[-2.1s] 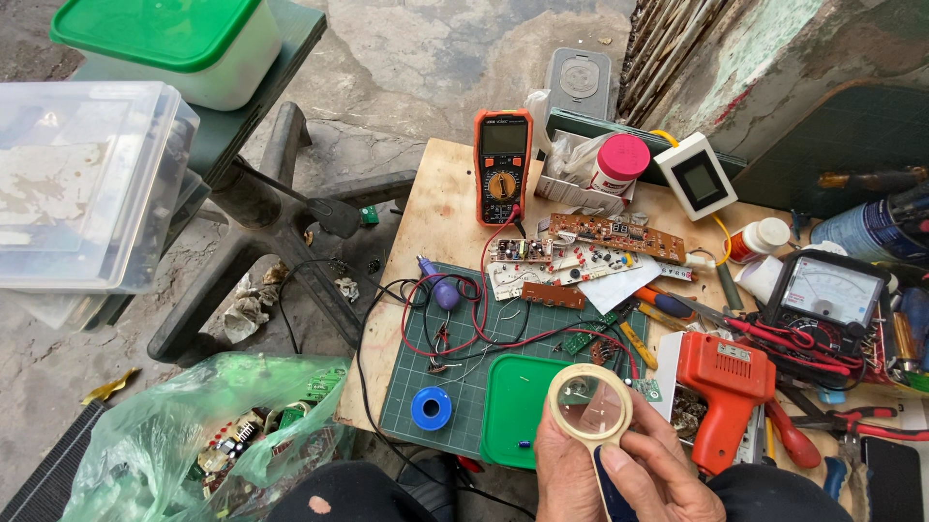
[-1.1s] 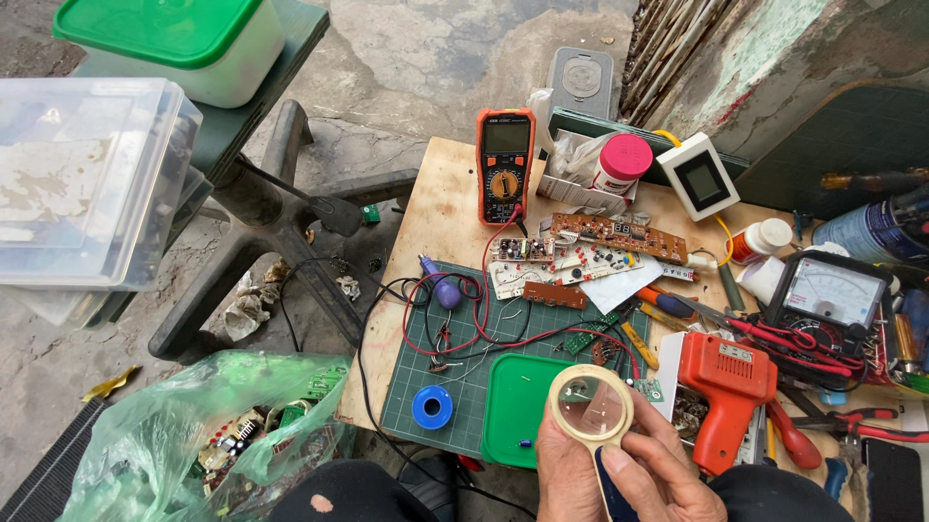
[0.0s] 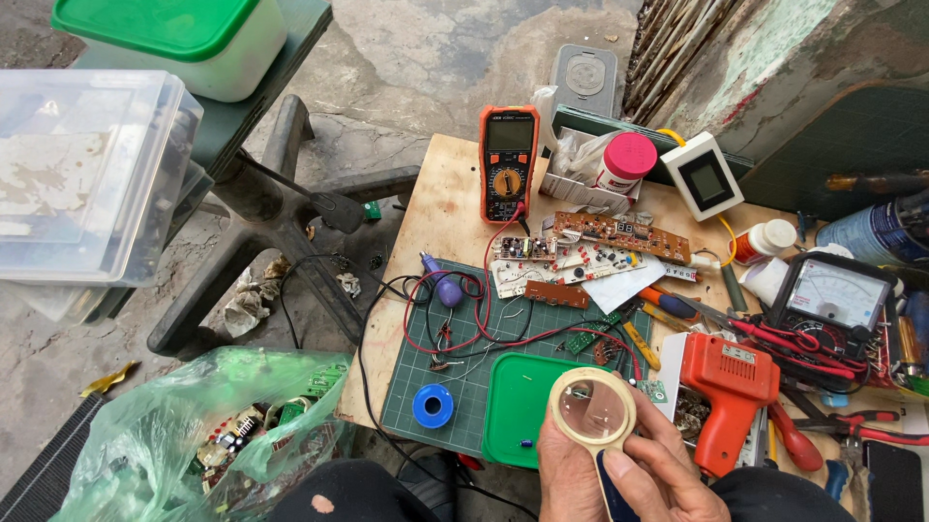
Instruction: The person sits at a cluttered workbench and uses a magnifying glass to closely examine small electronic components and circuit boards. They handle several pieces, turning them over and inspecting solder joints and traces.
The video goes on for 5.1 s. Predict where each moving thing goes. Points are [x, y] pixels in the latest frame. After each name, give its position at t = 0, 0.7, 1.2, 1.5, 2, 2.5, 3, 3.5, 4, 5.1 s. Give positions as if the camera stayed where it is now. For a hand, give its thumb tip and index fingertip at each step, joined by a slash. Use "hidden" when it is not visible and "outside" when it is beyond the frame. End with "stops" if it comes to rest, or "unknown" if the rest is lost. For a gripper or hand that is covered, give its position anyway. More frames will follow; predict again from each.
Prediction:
left hand: [612, 390]/[606, 399] [599, 388]/[611, 384] [606, 389]/[609, 382] [593, 393]/[600, 382] [590, 399]/[596, 383] [578, 418]/[580, 384] [579, 415]/[578, 385] [578, 424]/[575, 383] [592, 404]/[595, 383] [610, 390]/[600, 380]

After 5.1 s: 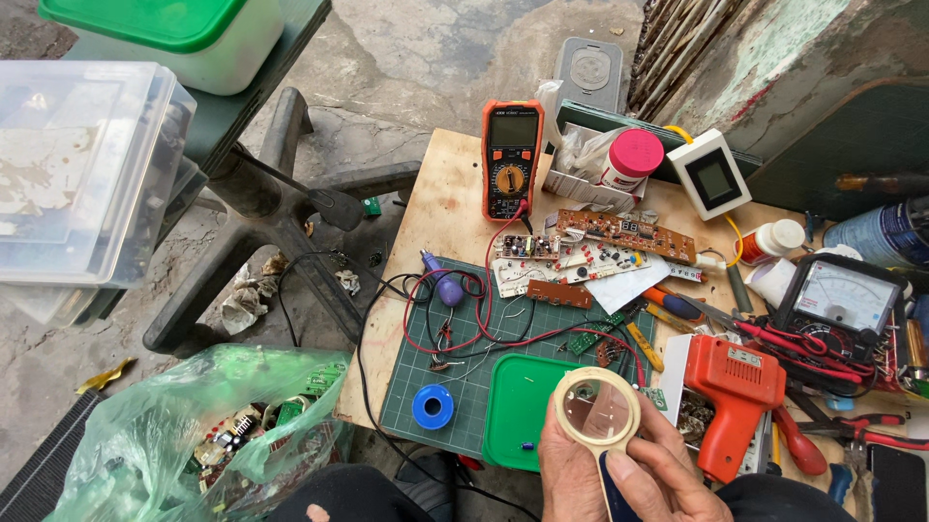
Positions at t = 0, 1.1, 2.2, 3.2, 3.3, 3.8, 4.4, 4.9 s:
cream-rimmed magnifying glass with blue handle: [601, 444] [601, 444] [636, 387] [630, 405] stops
small narrow green circuit board: [586, 415] [587, 414] [591, 412] [601, 447] [603, 451] [620, 458] stops
left hand: [614, 392]/[604, 381] [611, 395]/[600, 370] [580, 411]/[569, 383] [592, 448]/[586, 401] [594, 450]/[588, 403] [606, 449]/[604, 409] [610, 451]/[612, 409] [613, 454]/[611, 410]
right hand: [614, 465]/[604, 450] [615, 466]/[607, 453] [647, 405]/[648, 389] [612, 426]/[603, 416] [614, 426]/[605, 416] [635, 441]/[629, 431] [633, 436]/[628, 429] [633, 435]/[632, 424]

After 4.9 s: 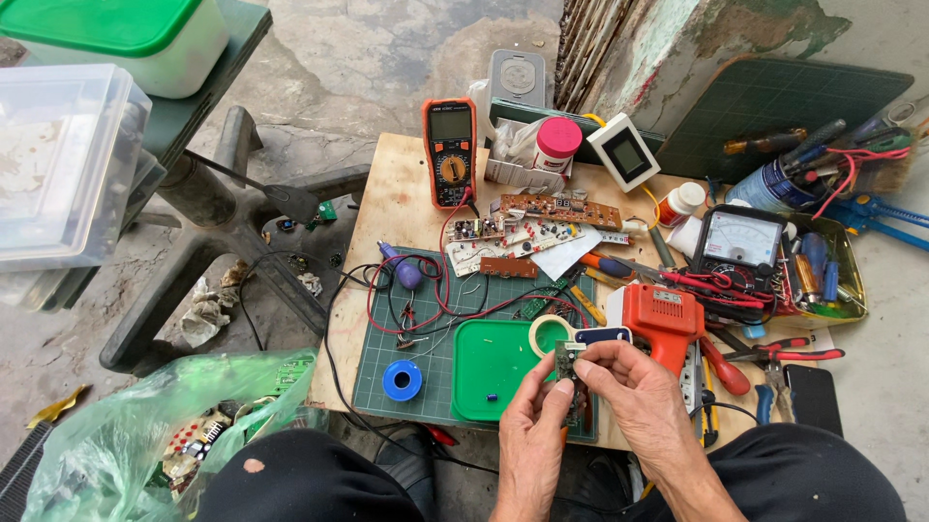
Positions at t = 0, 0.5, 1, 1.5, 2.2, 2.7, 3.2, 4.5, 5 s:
left hand: [564, 383]/[560, 351] [563, 382]/[562, 357] [563, 377]/[567, 361] [566, 381]/[572, 368] [554, 379]/[564, 366] [553, 378]/[571, 378] [554, 375]/[574, 396] [570, 387]/[569, 376] [567, 389]/[563, 374]
right hand: [580, 368]/[579, 360] [584, 367]/[581, 360] [584, 370]/[581, 362] [587, 372]/[585, 365] [577, 399]/[573, 366] [581, 396]/[576, 365] stops

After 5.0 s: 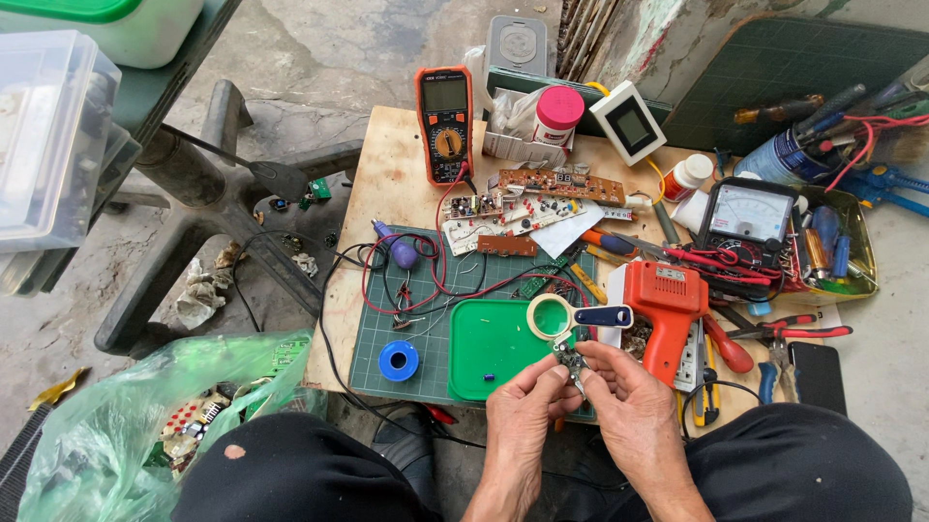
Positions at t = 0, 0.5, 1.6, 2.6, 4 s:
small narrow green circuit board: [572, 365] [575, 366] [585, 380] [580, 372] [571, 377]

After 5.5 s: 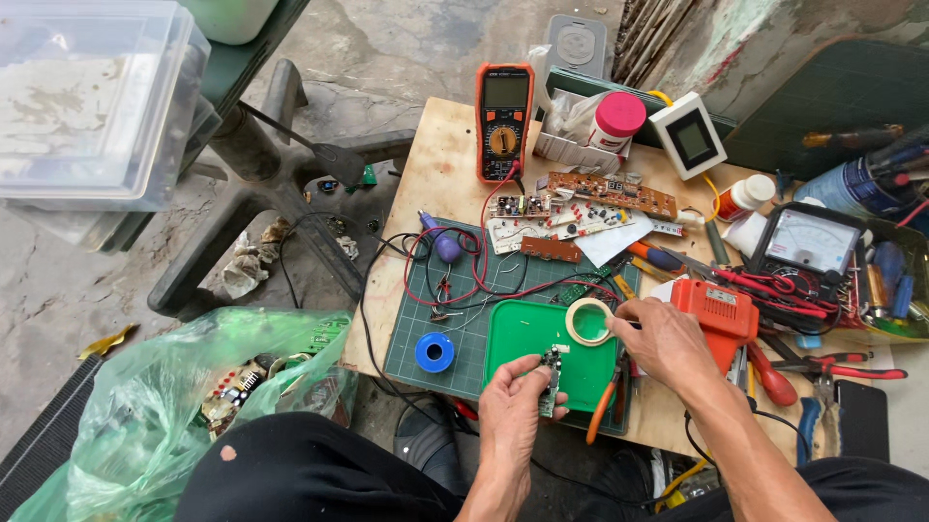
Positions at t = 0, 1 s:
cream-rimmed magnifying glass with blue handle: [611, 322] [581, 385]
left hand: [546, 368]/[540, 360] [560, 356]/[565, 343]
right hand: [609, 317]/[617, 324] [580, 391]/[569, 389]

